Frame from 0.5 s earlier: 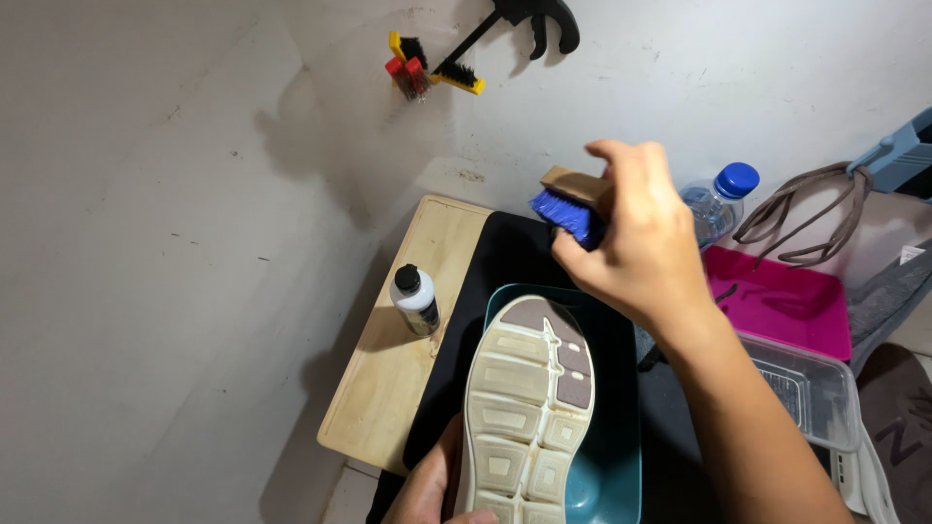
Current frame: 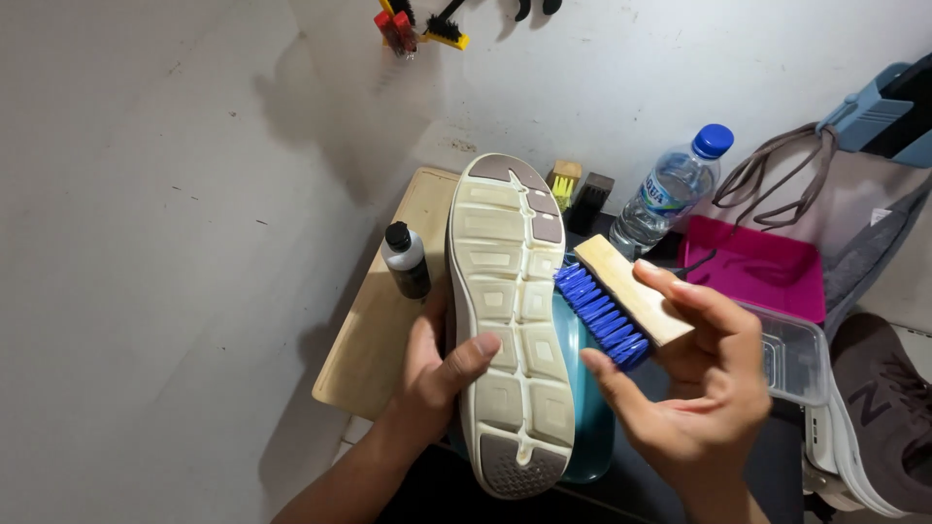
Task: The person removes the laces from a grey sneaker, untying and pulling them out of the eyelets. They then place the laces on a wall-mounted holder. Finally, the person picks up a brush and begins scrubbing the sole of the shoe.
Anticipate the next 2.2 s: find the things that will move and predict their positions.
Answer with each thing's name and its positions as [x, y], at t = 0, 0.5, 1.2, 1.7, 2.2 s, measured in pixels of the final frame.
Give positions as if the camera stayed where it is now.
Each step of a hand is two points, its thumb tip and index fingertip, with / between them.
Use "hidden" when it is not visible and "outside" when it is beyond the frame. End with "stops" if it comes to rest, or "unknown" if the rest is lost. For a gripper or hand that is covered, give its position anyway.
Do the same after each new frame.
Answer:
grey sneaker with cream sole: [510, 320] [521, 335] [511, 287] [508, 287] [503, 278]
wooden brush with blue bristles: [620, 301] [592, 336] [605, 345] [639, 330] [589, 363]
left hand: [488, 337]/[480, 267] [510, 342]/[510, 279] [539, 326]/[482, 245] [516, 311]/[470, 236] [528, 315]/[475, 239]
right hand: [589, 360]/[678, 284] [604, 356]/[598, 304] [610, 358]/[646, 286] [643, 338]/[683, 275] [594, 380]/[629, 321]

